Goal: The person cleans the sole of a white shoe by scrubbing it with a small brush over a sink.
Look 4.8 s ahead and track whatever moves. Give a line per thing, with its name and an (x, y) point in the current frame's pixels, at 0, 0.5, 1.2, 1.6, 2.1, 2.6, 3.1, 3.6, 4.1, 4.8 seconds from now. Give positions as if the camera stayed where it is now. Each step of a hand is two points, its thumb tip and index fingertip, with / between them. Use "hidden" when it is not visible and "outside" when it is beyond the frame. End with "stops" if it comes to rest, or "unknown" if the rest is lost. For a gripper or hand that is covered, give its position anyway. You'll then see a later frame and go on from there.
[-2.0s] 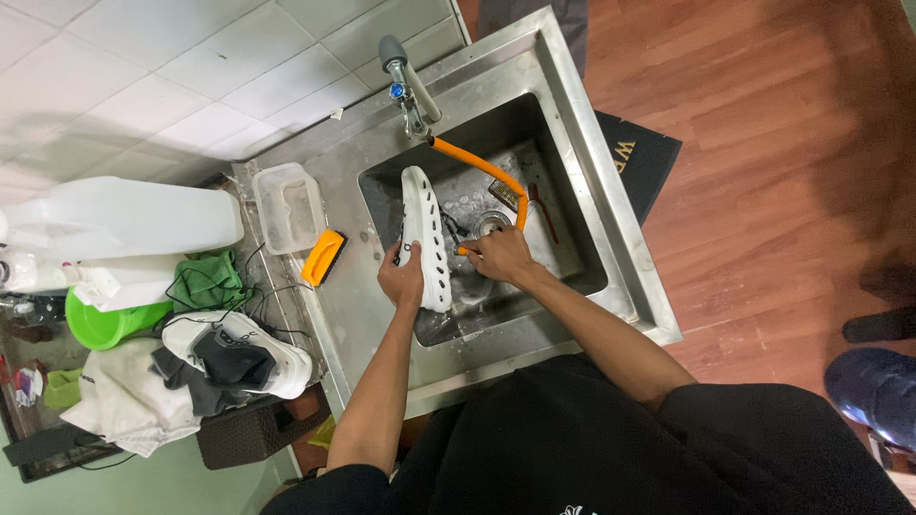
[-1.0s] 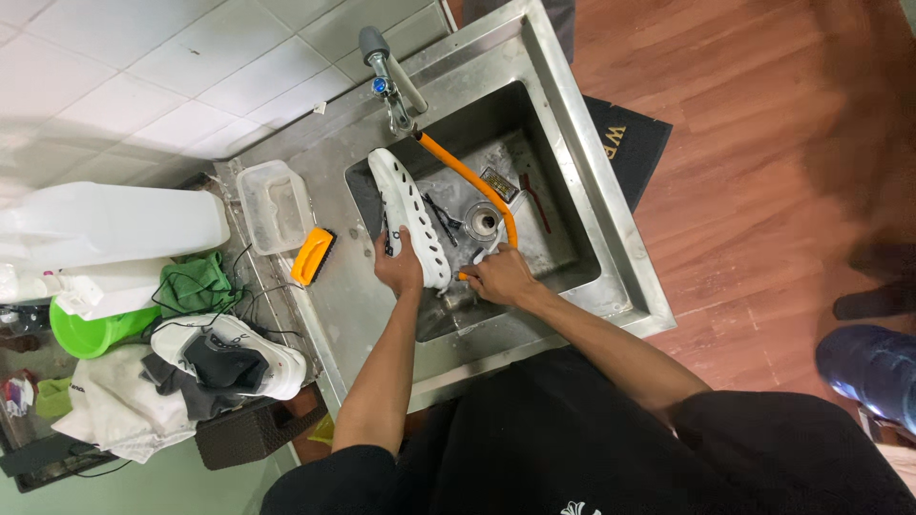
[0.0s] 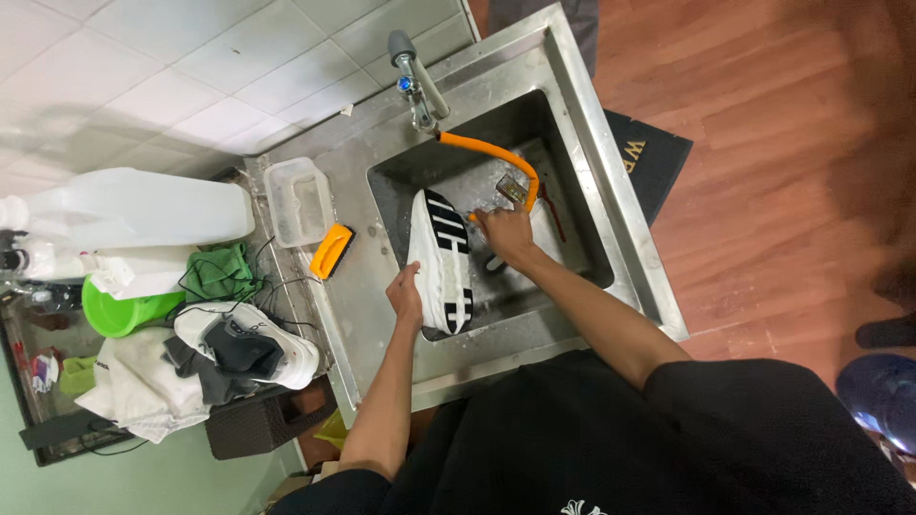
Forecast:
white sneaker with black-and-white sole: (442, 262) (432, 253) (424, 247) (400, 270) (394, 322) (395, 317) (396, 326) (393, 322) (385, 320) (379, 323)
orange faucet hose: (512, 157) (486, 178) (462, 150) stops
small red toothbrush: (552, 213) (552, 213) (552, 213) (552, 213) (552, 213) (552, 213) (525, 198) (501, 206) (471, 156) (421, 147)
left hand: (419, 260)/(419, 265) (401, 263)/(416, 257) (443, 271)/(408, 241) (418, 279)/(391, 284) (404, 314)/(387, 320) (404, 314)/(392, 317) (400, 326)/(391, 321) (401, 320)/(387, 321) (389, 318)/(382, 319) (384, 322)/(380, 320)
right hand: (485, 224)/(481, 220) (487, 252)/(487, 254) (419, 312)/(460, 227) (412, 320)/(418, 260) (537, 268)/(537, 264) (547, 219)/(556, 212) (533, 218)/(535, 204) (506, 216)/(505, 204) (470, 167)/(475, 117) (434, 174)/(421, 145)

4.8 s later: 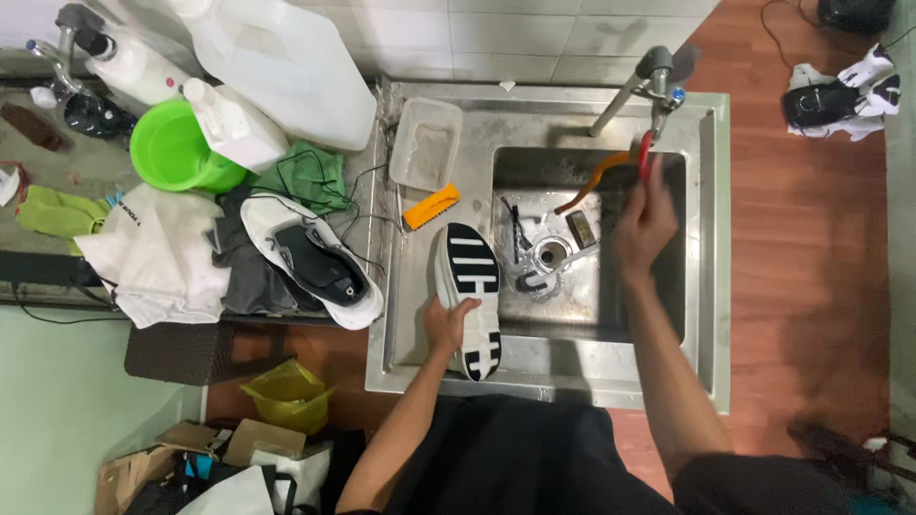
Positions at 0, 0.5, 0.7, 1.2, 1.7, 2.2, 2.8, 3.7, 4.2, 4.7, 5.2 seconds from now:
white sneaker with black-and-white sole: (469, 299) (471, 301) (472, 299) (462, 307) (472, 342) (467, 339) (473, 337) stops
small red toothbrush: (646, 162) (452, 161) (435, 152) (513, 262) (507, 314) (514, 329) (509, 307) (526, 312) (506, 284) (506, 278) (534, 282)
left hand: (484, 301)/(464, 297) (481, 298)/(463, 296) (478, 298)/(463, 294) (462, 309)/(458, 309) (478, 342)/(469, 337) (477, 339)/(467, 333) (477, 342)/(466, 336) (476, 337)/(464, 333) (481, 338)/(468, 333) (482, 341)/(469, 325) (483, 341)/(470, 320)
right hand: (633, 189)/(643, 161) (466, 175)/(460, 161) (439, 152)/(437, 151) (515, 265)/(517, 261) (517, 324)/(509, 316) (518, 341)/(515, 332) (514, 328)/(508, 315) (529, 322)/(525, 316) (515, 298)/(510, 294) (512, 294)/(506, 285) (530, 293)/(523, 286)

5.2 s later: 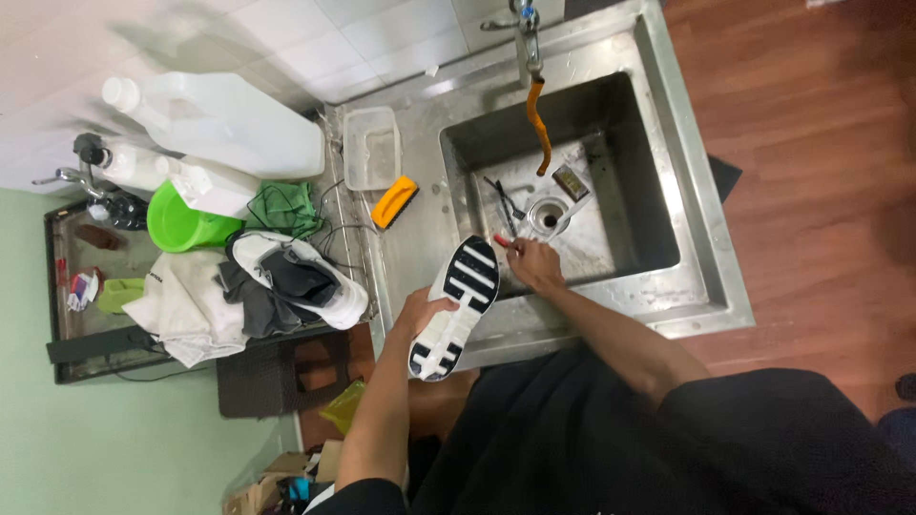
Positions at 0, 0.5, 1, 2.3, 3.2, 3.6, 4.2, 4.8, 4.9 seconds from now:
small red toothbrush: (508, 245) (499, 262) (466, 286) (484, 304) (500, 284) (493, 276) (489, 291) (475, 278) (484, 287)
right hand: (503, 256)/(498, 252) (504, 268)/(499, 266) (478, 296)/(470, 290) (484, 324)/(483, 302) (501, 294)/(500, 292) (489, 286)/(492, 287) (485, 302)/(485, 298) (480, 288)/(476, 282) (487, 295)/(483, 290)

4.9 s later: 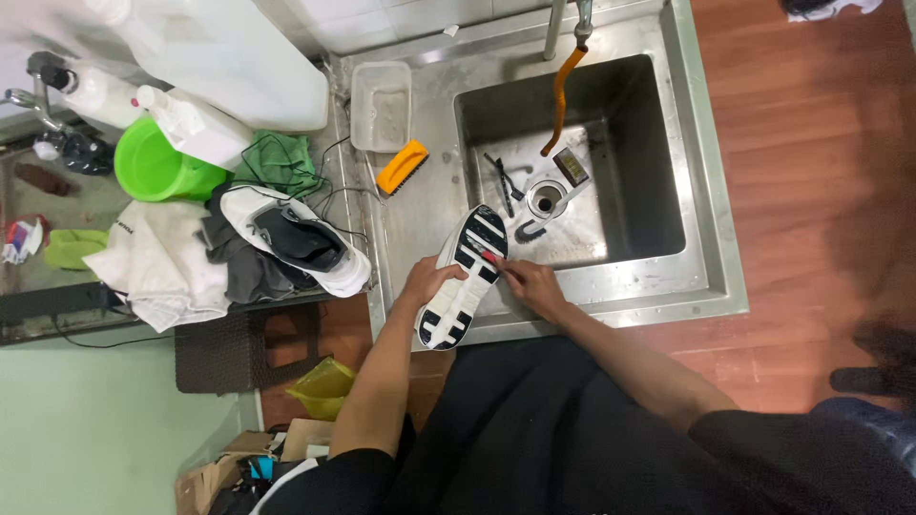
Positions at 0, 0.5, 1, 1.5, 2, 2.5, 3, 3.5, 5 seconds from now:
small red toothbrush: (495, 262) (477, 243) (490, 252) (515, 265) (479, 248) (479, 249) (494, 263) (477, 231) (496, 225)
right hand: (498, 270)/(494, 265) (482, 258)/(476, 250) (498, 269)/(489, 257) (518, 267)/(516, 260) (489, 259)/(482, 251) (485, 260)/(478, 251) (498, 269)/(488, 259) (488, 248)/(483, 239) (493, 233)/(489, 224)

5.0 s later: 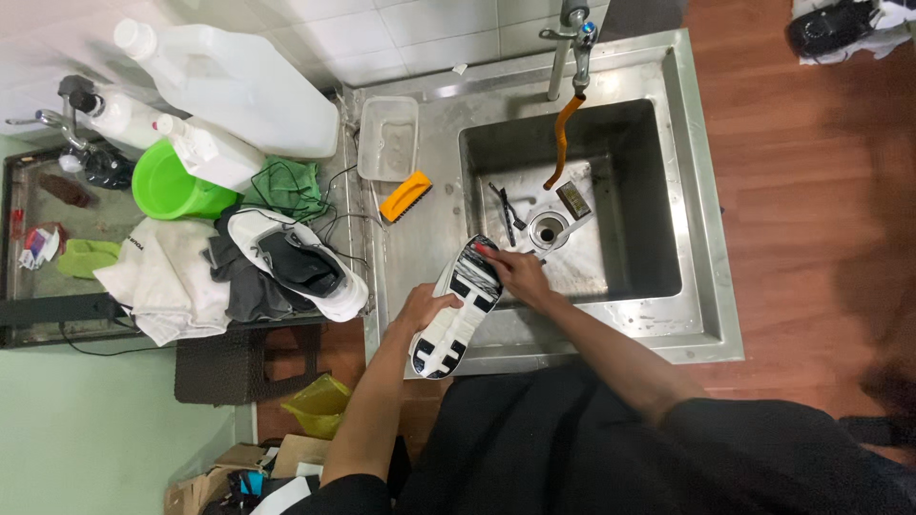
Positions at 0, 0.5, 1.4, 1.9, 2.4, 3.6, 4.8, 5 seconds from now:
small red toothbrush: (491, 253) (476, 252) (511, 273) (502, 242) (495, 245) (502, 225) (500, 237) (470, 271)
left hand: (462, 302)/(454, 302) (462, 300)/(454, 300) (464, 300)/(455, 299) (463, 298)/(455, 300) (463, 296)/(455, 297) (465, 300)/(453, 302) (461, 290)/(451, 300) (446, 274)/(447, 300)
right hand: (488, 262)/(485, 252) (481, 264)/(476, 255) (510, 277)/(508, 276) (500, 250)/(500, 254) (498, 254)/(493, 247) (509, 239)/(502, 232) (497, 244)/(496, 244) (479, 283)/(474, 276)

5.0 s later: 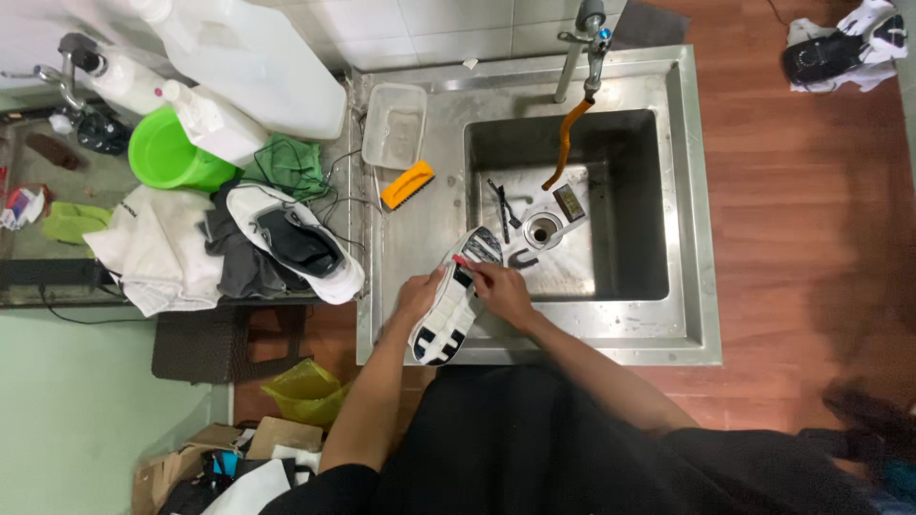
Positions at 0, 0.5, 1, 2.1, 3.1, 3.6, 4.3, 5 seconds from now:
white sneaker with black-and-white sole: (455, 296) (458, 295) (461, 294) (442, 270) (449, 267) stops
small red toothbrush: (468, 266) (496, 295) (482, 279) (629, 110) (562, 200) (538, 111) (489, 181) (429, 146)
chrome faucet lever with blue cap: (582, 37) (582, 37) (582, 37) (582, 37) (582, 37) (595, 55) (603, 58) (603, 58)
left hand: (443, 268)/(442, 294) (445, 265)/(439, 288) (449, 268)/(443, 283) (418, 251)/(409, 270) (421, 241)/(423, 272) (421, 243)/(427, 271) (417, 241)/(420, 268) (420, 250)/(416, 273)
right hand: (476, 279)/(472, 272) (497, 300)/(492, 294) (482, 292)/(478, 281) (631, 128)/(627, 89) (571, 207)/(568, 200) (557, 114)/(594, 43) (492, 201)/(489, 184) (439, 158)/(430, 154)

